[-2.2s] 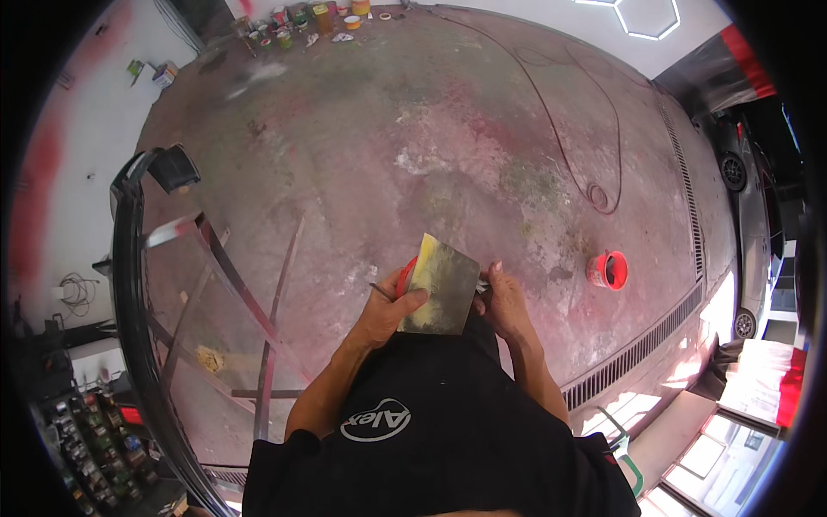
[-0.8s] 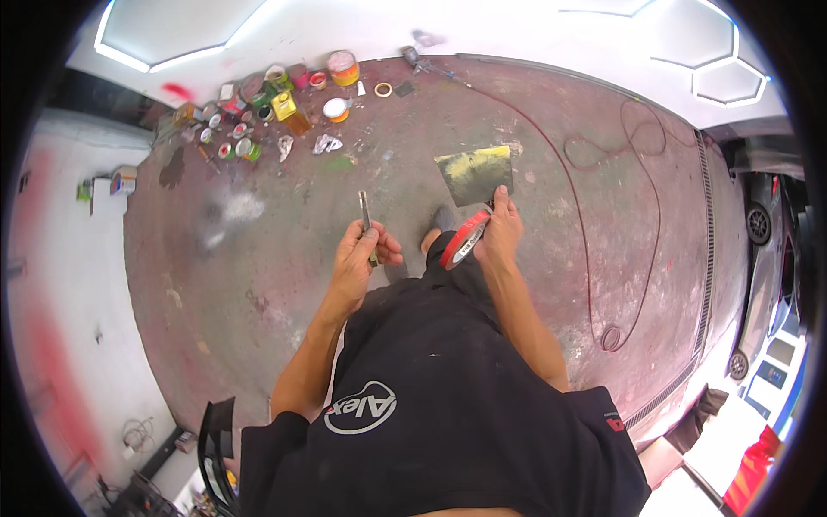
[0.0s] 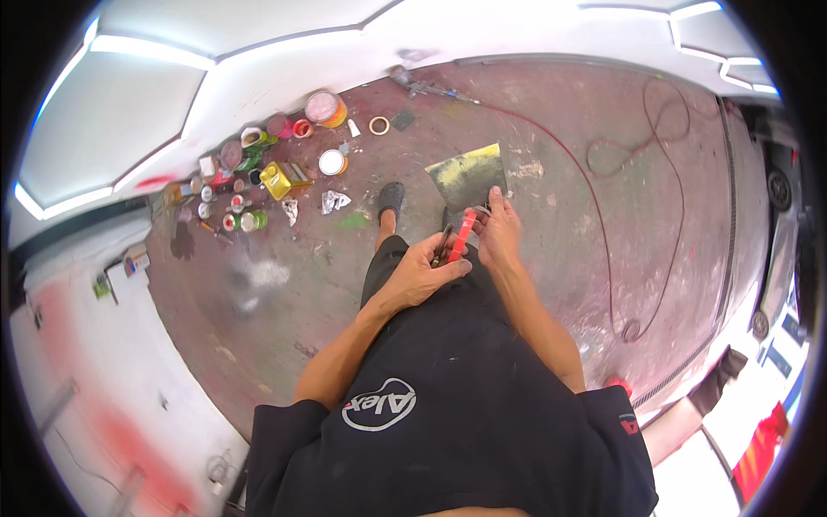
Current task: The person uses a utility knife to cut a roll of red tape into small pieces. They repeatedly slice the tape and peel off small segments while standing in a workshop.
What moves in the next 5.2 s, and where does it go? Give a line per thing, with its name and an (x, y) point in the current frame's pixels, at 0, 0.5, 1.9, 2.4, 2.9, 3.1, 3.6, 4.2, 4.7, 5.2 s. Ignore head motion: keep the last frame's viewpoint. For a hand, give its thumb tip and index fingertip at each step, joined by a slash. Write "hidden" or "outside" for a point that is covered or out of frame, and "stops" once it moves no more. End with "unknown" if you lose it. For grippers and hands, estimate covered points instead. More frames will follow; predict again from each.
yellow-stained dark sheet: (468, 177) (483, 162) hidden hidden hidden hidden hidden hidden hidden hidden
roll of red tape: (461, 237) (387, 171) (595, 305) (599, 322) (608, 304) (625, 303) (631, 307) (623, 310) (602, 320) (598, 325)
slim metal utility knife: (442, 247) (362, 157) (564, 316) (590, 295) (634, 282) (628, 295) (627, 296) (621, 299) (628, 301) (632, 304)
small black rectangular piece: hidden hidden (606, 338) (621, 347) (619, 338) (618, 334) (616, 325) (612, 330) (624, 330) (626, 331)
left hand: (466, 265)/(463, 254) (390, 178)/(385, 180) (554, 310)/(597, 303) (594, 314)/(596, 309) (624, 301)/(625, 290) (620, 317)/(626, 305) (621, 320)/(640, 294) (622, 316)/(629, 299) (627, 320)/(618, 317) (627, 323)/(616, 324)
right hand: (499, 188)/(486, 196) (511, 187)/(492, 196) (597, 331)/(604, 315) (612, 342)/(617, 333) (591, 322)/(635, 327) (593, 329)/(636, 327) (597, 376)/(574, 388) (613, 340)/(611, 329) (628, 339)/(624, 328) (628, 338)/(629, 329)

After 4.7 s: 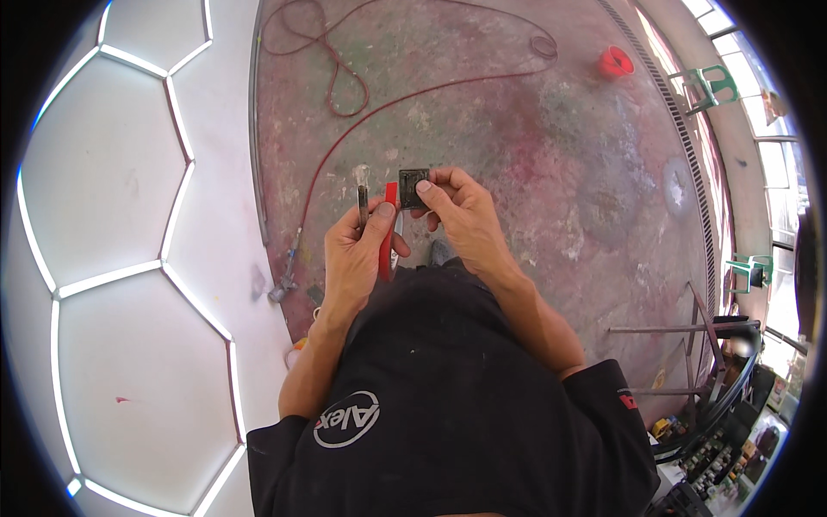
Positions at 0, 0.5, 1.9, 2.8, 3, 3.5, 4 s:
roll of red tape: (386, 242) (391, 249) (390, 260) (394, 267) (398, 257) (397, 270) hidden
slim metal utility knife: (363, 204) (367, 197) (369, 204) (373, 208) (376, 198) (390, 198) (387, 204)
left hand: (385, 205)/(398, 200) (390, 202)/(406, 204) (391, 201)/(403, 204) (396, 202)/(408, 210) (398, 194)/(411, 202) (410, 196)/(414, 213) (406, 206)/(408, 218)
right hand: (422, 185)/(420, 180) (420, 186)/(420, 173) (417, 191)/(403, 184) (409, 201)/(402, 189) (411, 192)/(404, 183) (414, 178)/(407, 173) (410, 180)/(403, 177)

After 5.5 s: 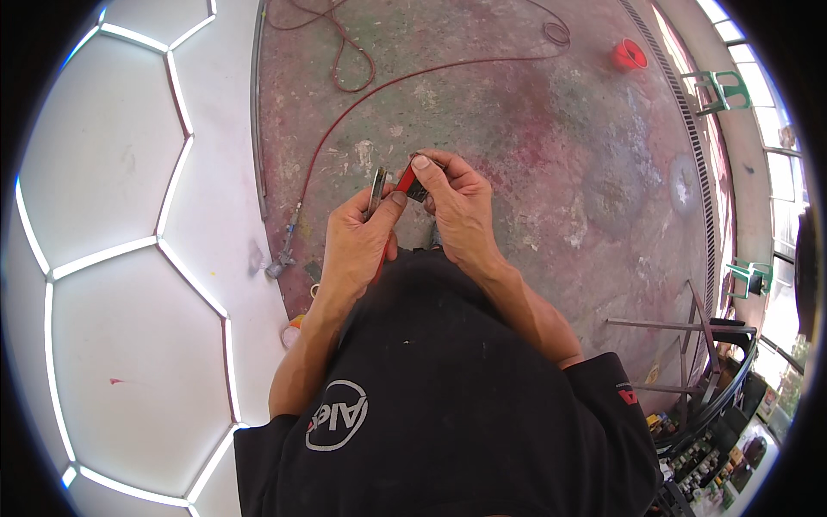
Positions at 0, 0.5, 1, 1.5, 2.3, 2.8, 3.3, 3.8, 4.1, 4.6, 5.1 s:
roll of red tape: (381, 262) (392, 267) (400, 270) (414, 231) (421, 163) (416, 158) (412, 154) stops
slim metal utility knife: (376, 193) (383, 229) (378, 241) (344, 219) (429, 191) (437, 185) (434, 189) (429, 198) stops
small black rectangular piece: (415, 184) (426, 210) (425, 241) (433, 208) (462, 167) (463, 167) (459, 169) stops
left hand: (400, 192)/(405, 199) (403, 236)/(403, 224) (398, 259)/(401, 252) (360, 238)/(357, 217) (428, 216)/(436, 218) (436, 209)/(438, 205) (427, 206)/(442, 213) (423, 211)/(444, 218) stops
right hand: (423, 160)/(414, 155) (409, 217)/(411, 220) (418, 234)/(416, 243) (431, 194)/(426, 201) (453, 153)/(448, 154) (452, 156)/(449, 155) (450, 159)/(445, 153) stops

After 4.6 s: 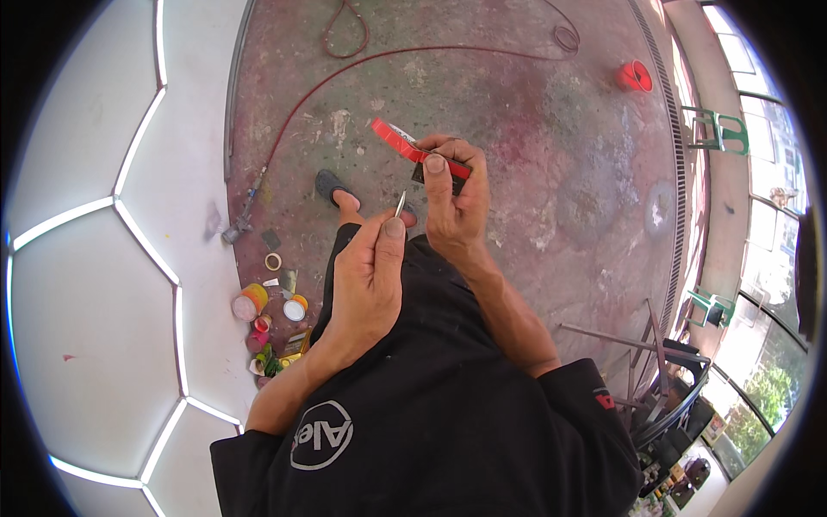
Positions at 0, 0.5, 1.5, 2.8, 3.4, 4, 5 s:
roll of red tape: (399, 141) (395, 142) (401, 142) (392, 250) (374, 266) (381, 250) (381, 263)
slim metal utility knife: (399, 207) (403, 201) (404, 206) (372, 252) (354, 244) (361, 237) (359, 235)
small black rectangular piece: (443, 173) (442, 174) (444, 174) (437, 233) (467, 181) (427, 210) (407, 211)
left hand: (393, 223)/(408, 227) (395, 218)/(409, 221) (397, 222)/(413, 230) (395, 256)/(398, 247) (377, 246)/(386, 246) (384, 236)/(391, 229) (386, 234)/(391, 240)
right hand: (431, 163)/(435, 154) (431, 163)/(431, 154) (433, 163)/(437, 154) (414, 241)/(420, 238) (462, 180)/(459, 165) (409, 227)/(406, 220) (412, 218)/(401, 186)

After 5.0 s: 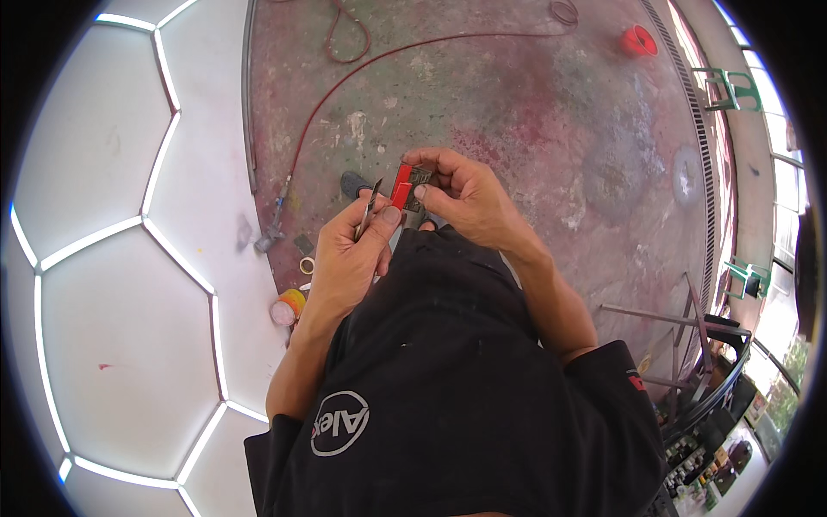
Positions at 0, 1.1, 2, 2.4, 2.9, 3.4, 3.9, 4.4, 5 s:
roll of red tape: (393, 237) (398, 248) (394, 261) hidden hidden hidden hidden hidden hidden
slim metal utility knife: (368, 211) (385, 196) (383, 202) (394, 187) (403, 178) (409, 172) (409, 179) (392, 188) (387, 188)
small black rectangular piece: (413, 185) (416, 182) (412, 190) (419, 178) (426, 171) (431, 165) (420, 165) (410, 172) (412, 166)
left hand: (393, 207)/(401, 214) (409, 198)/(415, 204) (404, 208)/(411, 217) (416, 190)/(423, 198) (426, 182)/(430, 195) (432, 174)/(436, 190) (426, 185)/(428, 195) (414, 194)/(409, 206) (413, 188)/(409, 202)
right hand: (419, 190)/(406, 162) (440, 155)/(391, 160) (434, 165)/(385, 176) (438, 153)/(390, 165) (446, 146)/(395, 160) (443, 159)/(401, 154) (433, 155)/(401, 153) (417, 163)/(389, 161) (424, 153)/(393, 151)

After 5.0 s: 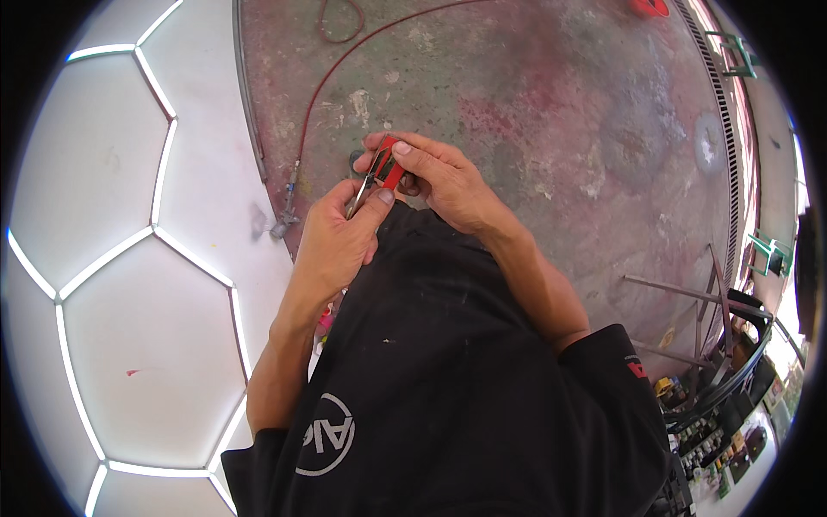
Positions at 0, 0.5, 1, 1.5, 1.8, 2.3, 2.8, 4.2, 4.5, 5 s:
roll of red tape: hidden hidden (377, 236) (383, 233) (385, 232) (375, 232) (350, 175) (326, 188) (323, 183) (330, 177)
slim metal utility knife: (363, 190) (362, 187) (361, 184) (363, 221) (367, 226) (349, 213) (346, 202) (338, 209) (336, 206) (287, 251)
small black rectangular piece: (388, 163) (386, 163) (387, 164) (392, 198) (401, 203) (384, 198) (379, 150) (358, 170) (356, 164) (359, 141)
left hand: (389, 188)/(389, 200) (388, 187)/(394, 196) (386, 187)/(394, 199) (378, 224)/(381, 208) (376, 237)/(388, 219) (361, 214)/(372, 206) (341, 218)/(355, 211) (344, 243)/(326, 212) (343, 241)/(325, 210) (302, 264)/(298, 256)
right hand: (398, 148)/(369, 147) (398, 143)/(364, 146) (398, 147)/(365, 152) (386, 212)/(383, 204) (395, 219)/(395, 217) (374, 204)/(374, 208) (362, 160)/(367, 157) (339, 180)/(347, 172) (338, 178)/(344, 169) (340, 156)/(349, 156)

